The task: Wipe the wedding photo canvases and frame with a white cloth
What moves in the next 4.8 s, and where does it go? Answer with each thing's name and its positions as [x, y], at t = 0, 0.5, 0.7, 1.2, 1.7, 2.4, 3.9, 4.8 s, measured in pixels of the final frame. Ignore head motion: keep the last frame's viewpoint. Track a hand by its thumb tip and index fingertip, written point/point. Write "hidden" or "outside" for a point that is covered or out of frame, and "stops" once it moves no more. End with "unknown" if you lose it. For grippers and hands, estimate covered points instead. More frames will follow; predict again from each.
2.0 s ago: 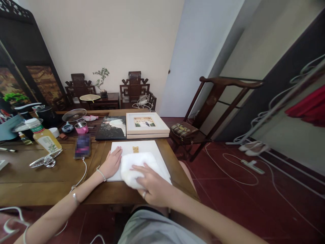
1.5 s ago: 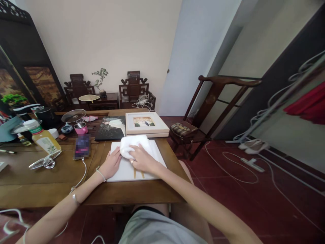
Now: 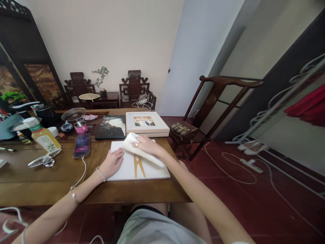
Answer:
white folded cloth: [139, 147] [132, 144] [146, 144] [160, 170] [151, 143] [155, 153] [139, 161] [141, 168]
right hand: [135, 146]/[136, 150] [129, 141]/[128, 143] [145, 142]/[143, 144] [166, 182]/[163, 182] [151, 147]/[149, 149] [162, 161]/[158, 161] [141, 180]/[135, 178] [136, 186]/[133, 182]

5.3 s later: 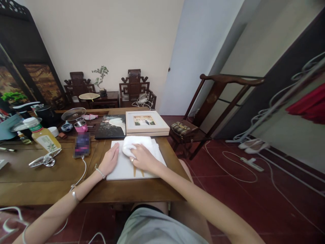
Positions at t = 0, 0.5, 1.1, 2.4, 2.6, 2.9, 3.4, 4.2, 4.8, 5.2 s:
white folded cloth: [137, 146] [136, 167] [127, 144] [152, 144] [156, 155] [160, 165] [142, 150] [129, 151] [137, 147] [122, 142]
left hand: [119, 150]/[120, 144] [120, 149]/[123, 146] [123, 156]/[127, 151] [123, 157]/[126, 151] [123, 157]/[126, 151] [123, 157]/[125, 151] [122, 156]/[125, 150] [114, 145]/[118, 140] [124, 155]/[127, 154] [123, 157]/[126, 154]
right hand: [131, 158]/[129, 155] [133, 186]/[134, 184] [125, 143]/[123, 145] [154, 149]/[153, 153] [160, 162]/[157, 163] [166, 172]/[164, 173] [140, 163]/[136, 163] [128, 170]/[125, 170] [134, 146]/[135, 151] [121, 138]/[122, 141]

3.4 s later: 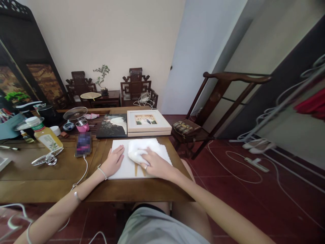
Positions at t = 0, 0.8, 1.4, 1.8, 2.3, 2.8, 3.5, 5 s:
white folded cloth: [144, 150] [130, 151] [138, 146] [123, 141] [151, 144] [157, 158] [157, 158] [142, 148]
left hand: [123, 155]/[127, 149] [115, 144]/[119, 139] [125, 154]/[128, 153] [125, 156]/[128, 153] [124, 154]/[126, 147] [122, 154]/[126, 149] stops
right hand: [142, 162]/[138, 162] [129, 170]/[126, 169] [135, 145]/[136, 150] [122, 138]/[123, 140] [155, 146]/[153, 148] [164, 162]/[161, 161] [163, 162]/[161, 163] [139, 158]/[137, 158]

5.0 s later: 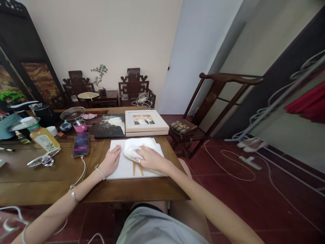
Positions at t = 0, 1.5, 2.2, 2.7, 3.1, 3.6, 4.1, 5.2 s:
white folded cloth: [140, 148] [131, 169] [122, 142] [150, 143] [157, 159] [153, 148] [158, 160] [144, 169]
left hand: [120, 155]/[124, 149] [115, 145]/[119, 143] [122, 155]/[127, 152] [122, 156]/[124, 149] [122, 156]/[124, 149] unknown
right hand: [137, 158]/[135, 158] [131, 188]/[133, 188] [120, 139]/[120, 142] [150, 140]/[148, 142] [162, 162]/[161, 164] [157, 148]/[154, 150] [163, 164]/[162, 166] [143, 187]/[138, 186]

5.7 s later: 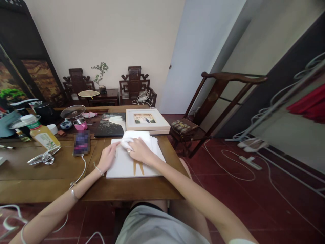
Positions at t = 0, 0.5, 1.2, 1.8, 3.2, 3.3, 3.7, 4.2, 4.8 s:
white folded cloth: [137, 141] [133, 161] [118, 139] [163, 145] [145, 165] [159, 161] [178, 164] [166, 143] [149, 171]
white wedding photo canvas with wooden stand: [138, 157] [138, 157] [138, 157] [137, 157] [118, 168] [129, 148] [142, 153] [112, 170] [104, 172]
left hand: [116, 145]/[121, 142] [118, 147]/[122, 145] [122, 155]/[126, 149] [119, 154]/[115, 144] [80, 147]/[91, 131] [92, 153]/[93, 134] [117, 178]/[116, 162] [87, 188]/[89, 175] [88, 189]/[89, 177]
right hand: [128, 149]/[127, 149] [135, 173]/[137, 174] [114, 139]/[115, 136] [159, 148]/[155, 149] [143, 188]/[138, 168] [148, 177]/[146, 164] [164, 145]/[161, 145] [163, 158]/[167, 166] [126, 135]/[124, 133]

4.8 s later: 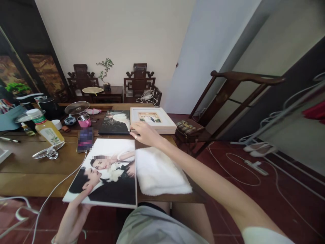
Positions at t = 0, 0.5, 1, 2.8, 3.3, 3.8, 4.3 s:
white wedding photo canvas with wooden stand: [108, 170] [107, 166] [106, 156] [120, 120] stops
dark bridal photo canvas: [115, 123] [114, 122] [112, 119] [167, 131] [141, 156] [118, 170] [110, 173]
left hand: [92, 186]/[93, 175] [94, 171]/[95, 164] [93, 167]/[95, 157] [112, 138]/[116, 134] [106, 166]/[106, 154] [94, 176]/[93, 160] [90, 174]/[89, 161]
right hand: [131, 133]/[129, 131] [120, 135]/[119, 126] [118, 126]/[118, 121] [183, 153]/[167, 145] [158, 184]/[150, 170] [167, 162]/[173, 165] [182, 166]/[183, 156]

